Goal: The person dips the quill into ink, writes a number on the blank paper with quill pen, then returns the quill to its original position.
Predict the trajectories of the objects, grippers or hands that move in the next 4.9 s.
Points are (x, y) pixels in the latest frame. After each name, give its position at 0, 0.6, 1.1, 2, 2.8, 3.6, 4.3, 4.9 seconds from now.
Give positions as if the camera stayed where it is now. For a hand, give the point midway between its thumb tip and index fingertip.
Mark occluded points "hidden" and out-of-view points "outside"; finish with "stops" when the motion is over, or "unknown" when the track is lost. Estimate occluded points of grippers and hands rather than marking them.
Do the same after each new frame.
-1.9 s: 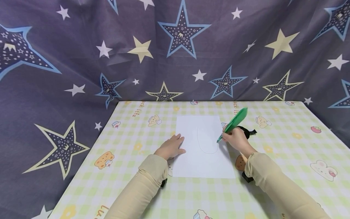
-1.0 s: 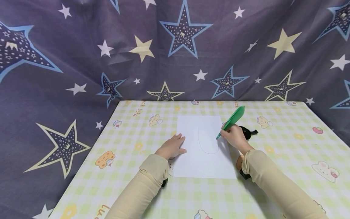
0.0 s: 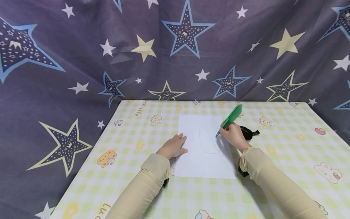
green feather quill pen: (230, 119) (228, 119) (227, 119) (223, 119) (219, 119) (215, 121) (214, 122) (213, 123)
right hand: (216, 128) (215, 128) (213, 128) (210, 127) (207, 128) (204, 129) (202, 130) (201, 132)

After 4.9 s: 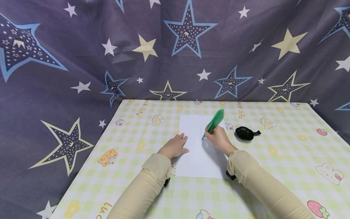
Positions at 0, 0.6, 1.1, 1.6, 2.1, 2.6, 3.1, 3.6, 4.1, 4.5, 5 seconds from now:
green feather quill pen: (214, 123) (214, 123) (217, 121) (225, 120) (231, 120) (239, 119) (244, 119) (251, 119) (257, 119) (261, 121) (266, 122)
right hand: (202, 132) (202, 133) (203, 131) (209, 129) (214, 128) (220, 127) (225, 127) (231, 126) (236, 126) (240, 126) (243, 126)

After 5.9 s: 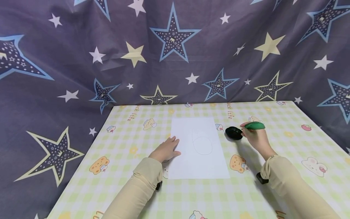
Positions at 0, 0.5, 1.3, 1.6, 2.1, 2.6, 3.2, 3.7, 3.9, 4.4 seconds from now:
green feather quill pen: (253, 126) (243, 129) (246, 139) (248, 142) (252, 146) (253, 150) (254, 153) stops
right hand: (236, 127) (240, 125) (237, 127) (238, 130) (239, 134) (239, 139) (238, 144) (239, 145) (238, 146) unknown

